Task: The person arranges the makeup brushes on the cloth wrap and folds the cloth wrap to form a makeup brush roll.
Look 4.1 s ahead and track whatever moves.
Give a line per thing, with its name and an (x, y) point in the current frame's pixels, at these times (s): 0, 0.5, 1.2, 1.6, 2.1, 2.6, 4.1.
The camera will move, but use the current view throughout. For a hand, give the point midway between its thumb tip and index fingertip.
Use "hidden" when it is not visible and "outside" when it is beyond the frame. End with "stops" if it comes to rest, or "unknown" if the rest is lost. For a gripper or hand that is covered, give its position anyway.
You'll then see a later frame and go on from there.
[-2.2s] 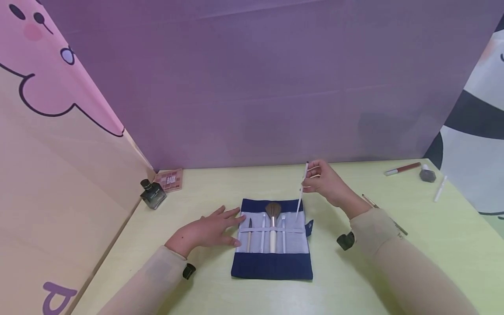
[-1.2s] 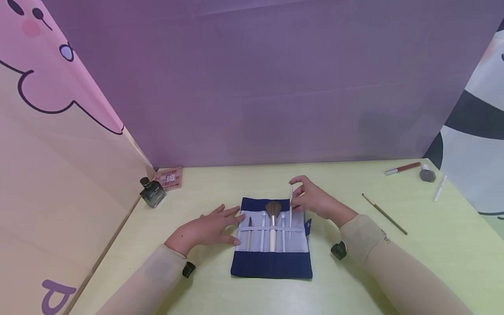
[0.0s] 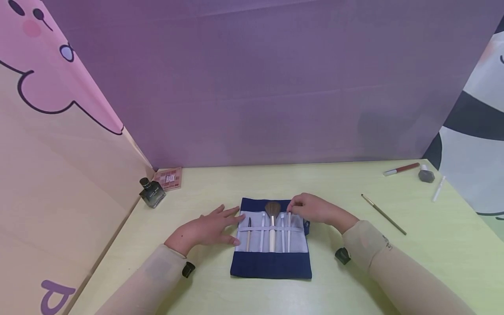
thin gold makeup brush: (383, 214) (383, 214) (383, 214) (383, 214) (383, 214) (383, 214) (364, 199)
right hand: (282, 209) (292, 199) (340, 180) (362, 185) (366, 199) (362, 202) (345, 185)

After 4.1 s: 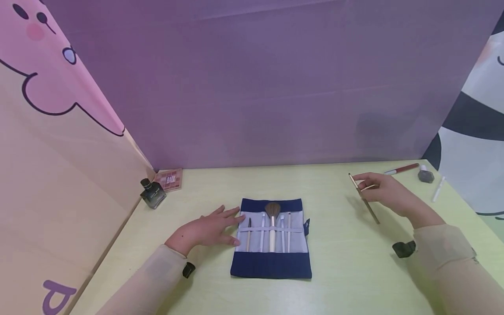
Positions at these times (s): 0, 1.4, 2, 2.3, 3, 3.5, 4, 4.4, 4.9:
thin gold makeup brush: (364, 199) (306, 189) (297, 202) (297, 210) (296, 224) (295, 233) (294, 233) (293, 227) (293, 227)
right hand: (345, 185) (298, 178) (289, 191) (286, 193) (287, 202) (288, 211) (287, 213) (292, 200) (281, 202)

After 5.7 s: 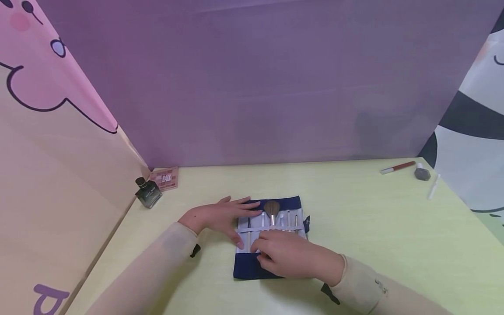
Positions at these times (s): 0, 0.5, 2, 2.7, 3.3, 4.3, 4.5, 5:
navy cloth brush wrap: (271, 236) (282, 229) (281, 215) (283, 219) stops
thin white makeup brush: (289, 221) (292, 219) (284, 200) (282, 204) (283, 207) stops
thin gold makeup brush: (297, 223) (298, 218) (287, 197) (284, 200) (284, 202) stops
left hand: (246, 227) (251, 224) (243, 236) (241, 245) (242, 237) (244, 216) stops
right hand: (250, 253) (258, 248) (290, 239) (302, 236) (304, 228) (305, 217) stops

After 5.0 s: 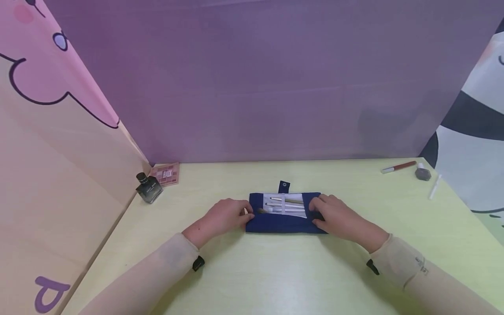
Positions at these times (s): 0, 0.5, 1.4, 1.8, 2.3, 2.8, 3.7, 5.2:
thin gold makeup brush: (287, 199) (287, 200) (287, 199) (287, 199) (285, 213) hidden hidden hidden
left hand: (245, 215) (257, 224) (255, 226) (253, 221) (255, 222) (252, 210) (260, 214) (271, 219)
right hand: (304, 216) (303, 217) (302, 225) (302, 218) (303, 221) (302, 216) (295, 209) (282, 217)

